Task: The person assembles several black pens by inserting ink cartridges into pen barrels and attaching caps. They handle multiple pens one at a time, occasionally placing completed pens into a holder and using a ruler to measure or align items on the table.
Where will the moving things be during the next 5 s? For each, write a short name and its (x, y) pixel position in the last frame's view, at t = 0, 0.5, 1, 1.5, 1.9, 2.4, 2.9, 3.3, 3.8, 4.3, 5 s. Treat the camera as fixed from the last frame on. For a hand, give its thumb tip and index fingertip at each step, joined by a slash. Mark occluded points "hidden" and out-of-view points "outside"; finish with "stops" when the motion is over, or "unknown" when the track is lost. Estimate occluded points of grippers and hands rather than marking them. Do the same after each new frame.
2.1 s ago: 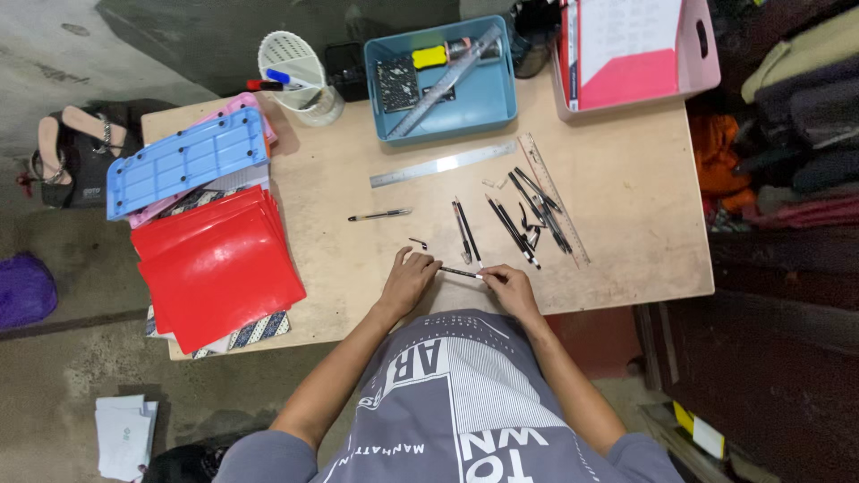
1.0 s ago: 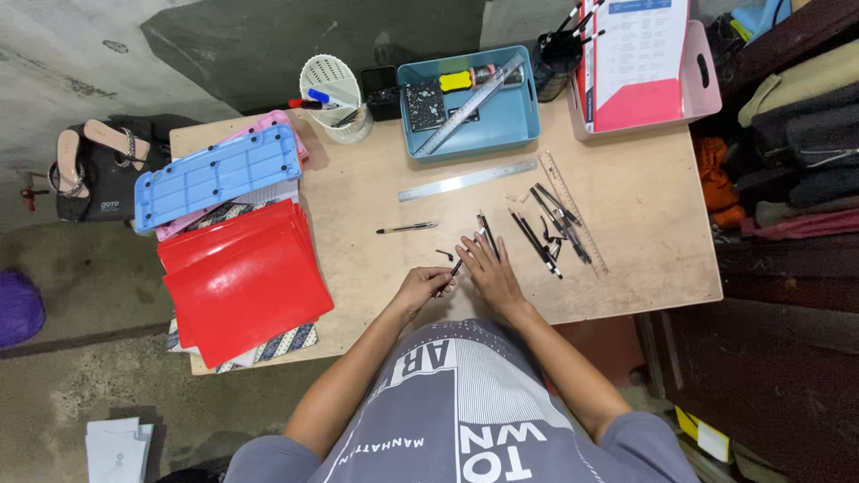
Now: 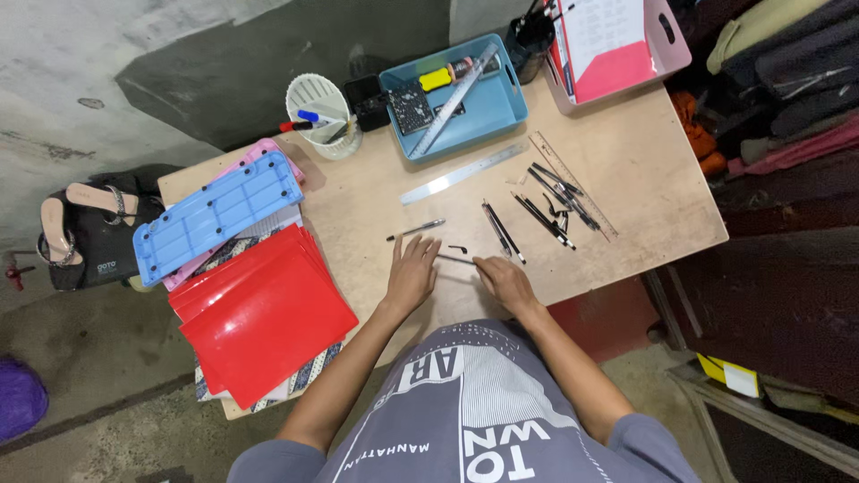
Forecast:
black pencil with white end: (456, 260) (470, 243) (506, 241) (508, 235) (510, 236) (528, 228) (560, 210) (586, 164) (598, 4) (563, 5) hidden
left hand: (434, 267)/(438, 241) (472, 267)/(486, 238) (484, 244)/(484, 222) (465, 220)/(467, 218) (468, 221)/(473, 218) (486, 243)/(491, 241) (546, 245)/(543, 245) (575, 207)/(561, 191) (558, 191)/(538, 177) (552, 181)/(534, 171) (552, 184)/(534, 173)
right hand: (479, 270)/(476, 259) (502, 256)/(498, 247) (533, 255)/(529, 246) (535, 252)/(530, 241) (531, 250)/(527, 240) (558, 222)/(561, 209) (578, 179)/(579, 162) (611, 130)/(612, 119) (616, 19)/(624, 5) (583, 12)/outside (566, 45)/(586, 3)

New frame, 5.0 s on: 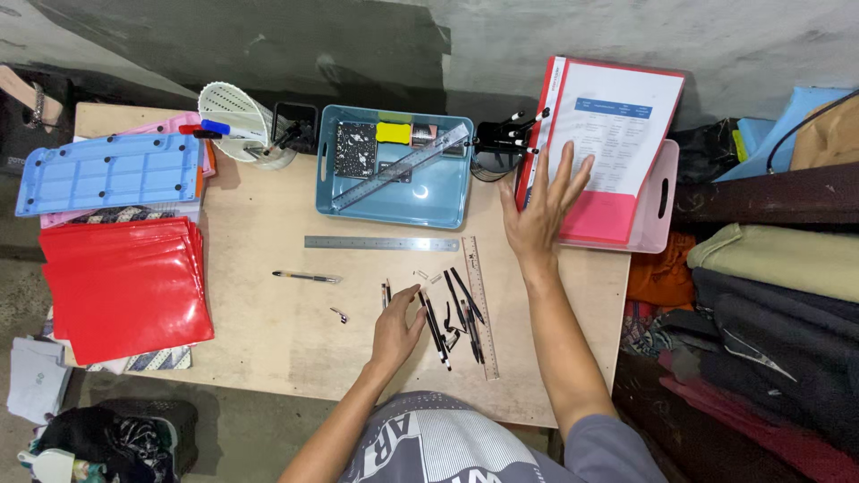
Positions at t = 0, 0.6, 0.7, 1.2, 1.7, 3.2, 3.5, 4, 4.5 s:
left hand: (423, 310)/(416, 287) (419, 310)/(413, 287) (418, 311)/(413, 288) (382, 345)/(377, 322) (372, 363)/(372, 338) (296, 353)/(294, 332) (290, 351)/(287, 330) (335, 346)/(341, 326) (369, 333)/(383, 315)
right hand: (499, 184)/(543, 150) (490, 188)/(521, 154) (491, 201)/(521, 169) (437, 363)/(454, 334) (437, 389)/(460, 366) (366, 376)/(382, 355) (355, 363)/(370, 340) (369, 361)/(384, 342) (379, 349)/(388, 337)

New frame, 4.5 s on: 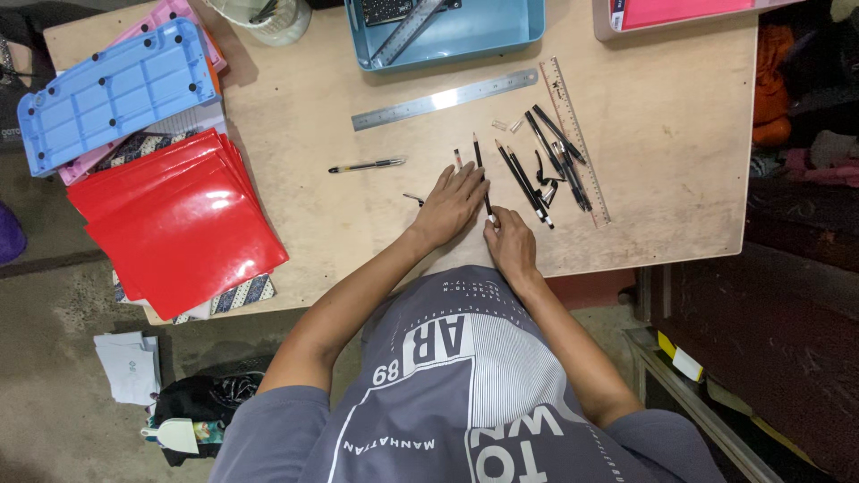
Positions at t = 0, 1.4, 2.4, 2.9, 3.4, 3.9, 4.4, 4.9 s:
black pencil with white end: (483, 180) (503, 200) (471, 209) (476, 217) (485, 219) (474, 220) (478, 210) (522, 177)
left hand: (474, 206)/(485, 180) (513, 196)/(521, 193) (482, 223)/(497, 188) (454, 241)/(470, 215) (450, 251)/(468, 230) (439, 252)/(454, 236) (442, 238)/(448, 229) (508, 213)/(513, 200)
right hand: (488, 222)/(493, 208) (548, 161)/(526, 138) (522, 220)/(517, 206) (515, 233)/(508, 224) (514, 239)/(508, 227) (500, 247)/(497, 237) (520, 234)/(518, 222) (579, 171)/(585, 155)

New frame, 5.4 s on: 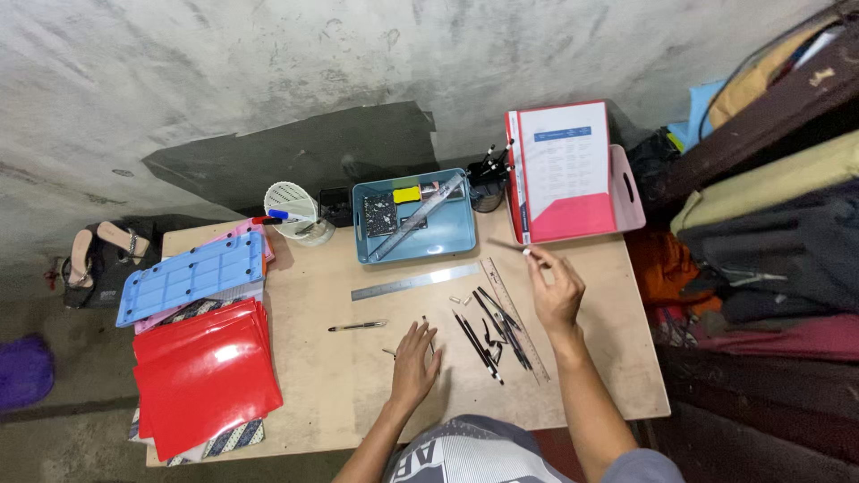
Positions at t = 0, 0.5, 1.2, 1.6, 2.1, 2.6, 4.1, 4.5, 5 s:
black pencil with white end: (509, 246) (501, 172) hidden hidden hidden hidden hidden hidden hidden
left hand: (439, 352)/(433, 330) (438, 350)/(431, 332) (433, 344)/(427, 327) (439, 352)/(435, 333) (426, 378)/(427, 355) (409, 397)/(414, 372) (401, 360)/(415, 345) (410, 361)/(419, 347) (417, 352)/(425, 344)
right hand: (531, 257)/(534, 247) (516, 188)/(519, 179) (516, 216)/(518, 201) (514, 315)/(514, 302) (495, 374)/(498, 360) (486, 408)/(489, 395) (435, 385)/(439, 373) (437, 397)/(441, 385) (447, 394)/(451, 383)

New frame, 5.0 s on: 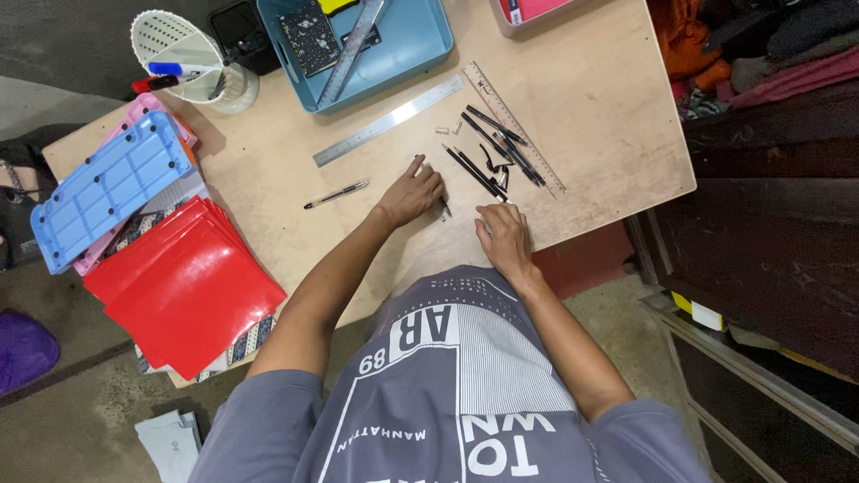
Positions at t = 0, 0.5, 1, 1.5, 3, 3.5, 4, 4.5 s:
clear pen with black grip: (435, 189) (451, 194) (434, 235) (423, 242) (419, 201) (443, 199) stops
small clear pen cap: (437, 216) (437, 216) (437, 216) (437, 216) (460, 156) (470, 151) (460, 157) (454, 166)
left hand: (430, 193)/(435, 182) (443, 203)/(448, 196) (426, 243)/(429, 233) (413, 253)/(415, 244) (406, 211)/(417, 210) (429, 207)/(444, 207) stops
right hand: (478, 223)/(479, 210) (466, 218)/(470, 204) (459, 241)/(456, 232) (444, 245)/(442, 236) (462, 167)/(462, 155) (481, 150)/(478, 140) (467, 156)/(462, 147) (460, 165)/(454, 157)

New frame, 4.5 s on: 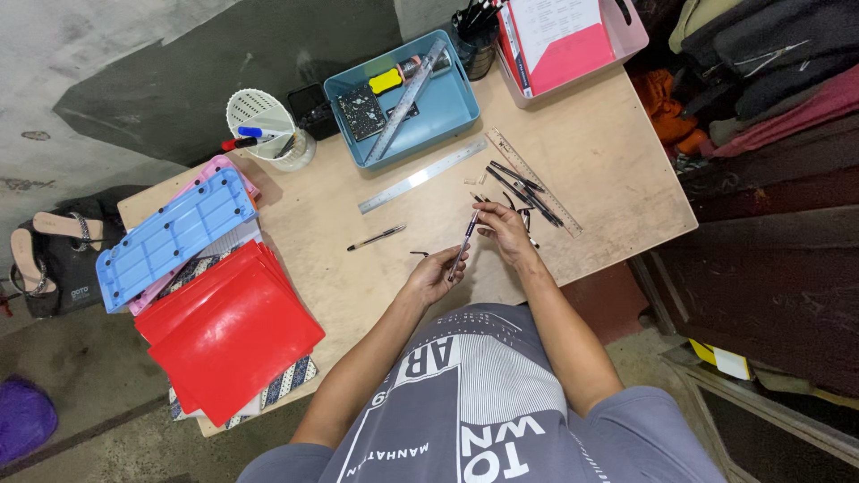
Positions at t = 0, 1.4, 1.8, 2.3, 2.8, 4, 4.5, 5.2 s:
clear pen with black grip: (463, 246) (433, 270) (437, 269) (409, 286) (392, 292) (403, 279) (460, 266) (486, 265)
small clear pen cap: (476, 215) (468, 271) (471, 271) (498, 271) (471, 268) (467, 251) (499, 228) (511, 238)
black pen cap clip: (419, 252) (419, 252) (419, 252) (419, 252) (419, 252) (450, 256) (491, 235) (509, 245)
left hand: (455, 247)/(467, 248) (436, 283)/(445, 265) (442, 281)/(450, 263) (410, 293)/(411, 282) (394, 298)/(393, 286) (401, 283)/(406, 276) (459, 268)/(464, 264) (486, 262)/(494, 258)
right hand: (482, 214)/(476, 208) (474, 274)/(470, 268) (478, 270)/(473, 268) (481, 270)/(479, 260) (458, 272)/(457, 262) (462, 255)/(461, 245) (499, 235)/(498, 224) (515, 237)/(512, 226)

